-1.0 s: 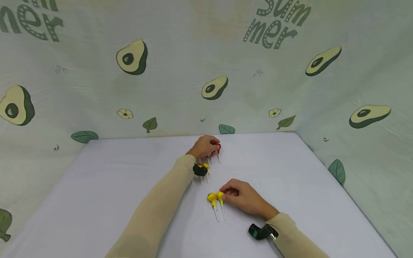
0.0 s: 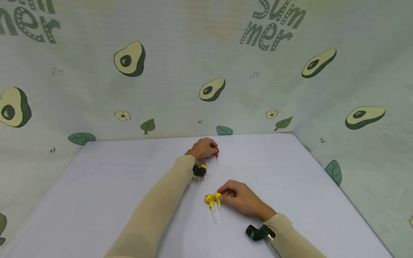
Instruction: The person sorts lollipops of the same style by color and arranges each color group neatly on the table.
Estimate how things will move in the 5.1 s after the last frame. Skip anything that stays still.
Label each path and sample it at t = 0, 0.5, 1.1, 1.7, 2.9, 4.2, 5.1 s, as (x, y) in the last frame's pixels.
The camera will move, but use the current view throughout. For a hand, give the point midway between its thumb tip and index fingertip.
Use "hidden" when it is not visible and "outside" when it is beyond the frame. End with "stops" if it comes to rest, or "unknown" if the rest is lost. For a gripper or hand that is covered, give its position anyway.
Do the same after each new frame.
yellow lollipop: (219, 201) (219, 201) (219, 201) (219, 201) (218, 201) (220, 199) (218, 180)
left hand: (218, 150) (213, 146) (202, 159) (200, 179) (208, 197) (210, 200) (210, 201)
right hand: (219, 198) (219, 199) (219, 199) (219, 199) (218, 199) (221, 198) (219, 178)

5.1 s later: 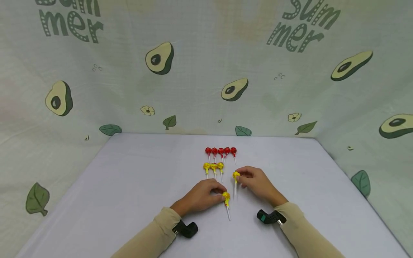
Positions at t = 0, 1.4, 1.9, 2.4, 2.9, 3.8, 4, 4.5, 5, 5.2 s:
yellow lollipop: (236, 179) (227, 168) stops
yellow lollipop: (227, 200) (227, 201) (227, 201) (227, 201) (227, 200) (227, 196) (227, 196) (226, 195) (228, 179) (230, 172)
left hand: (227, 198) (228, 198) (228, 198) (228, 198) (228, 200) (227, 196) (227, 195) (227, 195) (229, 177) (230, 169)
right hand: (237, 177) (229, 165) (229, 165) (229, 165) (230, 165) (236, 170) (238, 173) (241, 178) (247, 179) (248, 178)

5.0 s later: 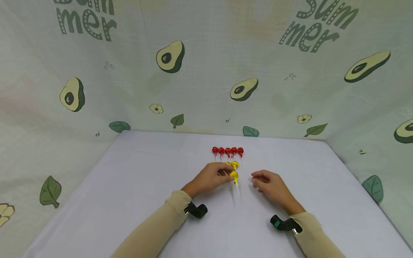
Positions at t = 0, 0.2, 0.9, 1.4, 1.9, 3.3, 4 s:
yellow lollipop: (236, 179) (238, 173) (241, 165) (245, 163) (246, 164) (245, 167) (243, 167)
left hand: (236, 177) (238, 170) (241, 162) (246, 159) (247, 161) (245, 165) unknown
right hand: (254, 180) (256, 179) (255, 179) (256, 179) (263, 176) (262, 177) unknown

